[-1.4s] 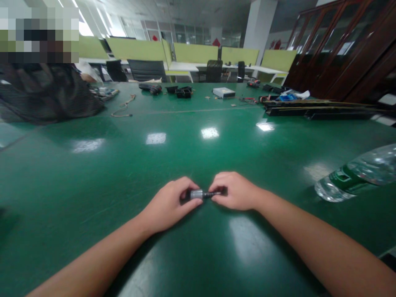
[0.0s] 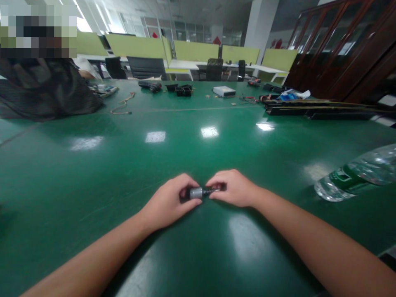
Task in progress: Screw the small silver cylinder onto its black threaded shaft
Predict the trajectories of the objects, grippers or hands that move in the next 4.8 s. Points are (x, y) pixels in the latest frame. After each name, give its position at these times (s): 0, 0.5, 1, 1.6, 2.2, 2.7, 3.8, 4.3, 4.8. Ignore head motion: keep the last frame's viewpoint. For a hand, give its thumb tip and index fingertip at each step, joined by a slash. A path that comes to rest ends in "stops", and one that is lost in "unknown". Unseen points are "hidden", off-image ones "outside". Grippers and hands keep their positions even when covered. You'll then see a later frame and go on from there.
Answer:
small dark metal cylinder: (218, 188) (217, 192) (219, 191) (224, 191) (228, 187) (222, 188) (217, 193) (219, 193) (222, 192)
right hand: (211, 197)/(206, 190) (208, 199)/(205, 195) (211, 198)/(208, 196) (219, 197)/(216, 196) (221, 197)/(219, 194) (215, 198)/(206, 187) (210, 199)/(206, 197) (213, 200)/(209, 197) (215, 199)/(212, 198)

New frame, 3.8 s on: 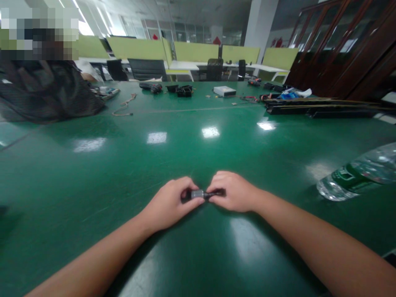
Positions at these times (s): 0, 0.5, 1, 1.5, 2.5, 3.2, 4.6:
small dark metal cylinder: (218, 193) (220, 193) (223, 192) (232, 182) (217, 192) (218, 192) (226, 189)
right hand: (211, 199)/(207, 197) (214, 200)/(210, 197) (216, 199)/(213, 198) (231, 188)/(227, 188) (209, 199)/(205, 196) (211, 198)/(209, 197) (219, 198)/(216, 194)

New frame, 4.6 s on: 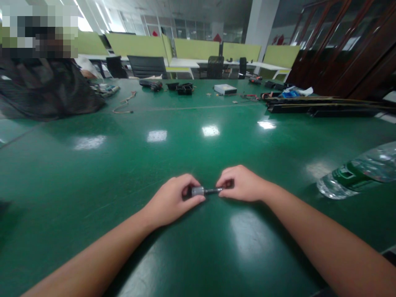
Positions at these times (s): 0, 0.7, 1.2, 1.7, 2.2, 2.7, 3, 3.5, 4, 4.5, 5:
small dark metal cylinder: (227, 186) (217, 191) (218, 191) (220, 191) (231, 189) (226, 188) (213, 191) (214, 191) (216, 192) (220, 192) (229, 184)
right hand: (220, 196)/(217, 192) (209, 198)/(206, 195) (212, 197)/(208, 196) (215, 197)/(212, 196) (230, 195)/(226, 194) (222, 196)/(219, 194) (207, 198)/(205, 195) (206, 197)/(203, 195) (209, 198)/(208, 196) (212, 198)/(212, 196) (228, 191)/(225, 189)

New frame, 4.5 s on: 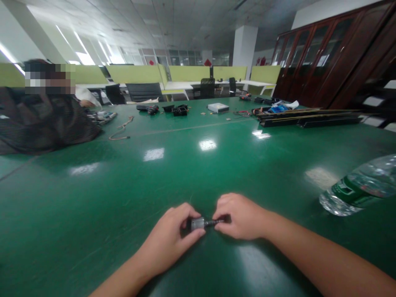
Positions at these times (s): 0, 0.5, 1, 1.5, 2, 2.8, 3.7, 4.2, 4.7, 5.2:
small dark metal cylinder: (223, 220) (232, 210) (232, 211) (220, 220) (220, 219) (223, 219) (231, 214) (225, 217) (221, 219) (222, 219)
right hand: (216, 228)/(216, 226) (232, 218)/(228, 216) (230, 219)/(227, 217) (212, 230)/(207, 224) (213, 228)/(209, 225) (216, 227)/(216, 225) (227, 225)/(225, 222) (218, 227)/(213, 223) (214, 230)/(210, 225) (217, 227)/(213, 225)

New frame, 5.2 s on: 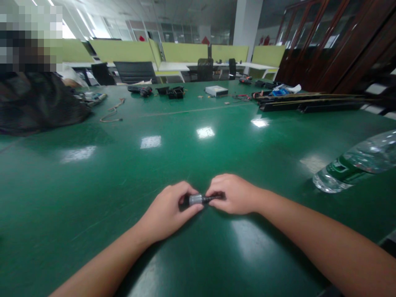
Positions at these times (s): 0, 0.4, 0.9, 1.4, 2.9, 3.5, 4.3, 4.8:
small dark metal cylinder: (217, 196) (219, 196) (226, 194) (227, 191) (219, 195) (231, 186) (216, 196) (215, 196)
right hand: (212, 203)/(208, 201) (214, 203)/(212, 202) (223, 200)/(220, 200) (224, 200)/(220, 199) (214, 202)/(211, 202) (232, 192)/(228, 192) (206, 205)/(204, 202) (208, 204)/(204, 202)

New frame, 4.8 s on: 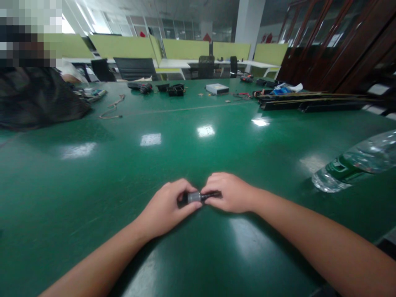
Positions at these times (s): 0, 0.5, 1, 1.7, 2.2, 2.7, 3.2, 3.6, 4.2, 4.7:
small dark metal cylinder: (213, 194) (215, 194) (217, 194) (228, 187) (219, 189) (216, 192) (214, 194) (214, 194) (218, 194) (228, 186)
right hand: (206, 201)/(202, 199) (208, 201)/(204, 199) (210, 204)/(209, 200) (226, 194)/(223, 193) (214, 199)/(208, 194) (210, 200)/(206, 198) (206, 201)/(203, 199) (208, 201)/(205, 199) (213, 200)/(211, 200) (227, 192)/(223, 192)

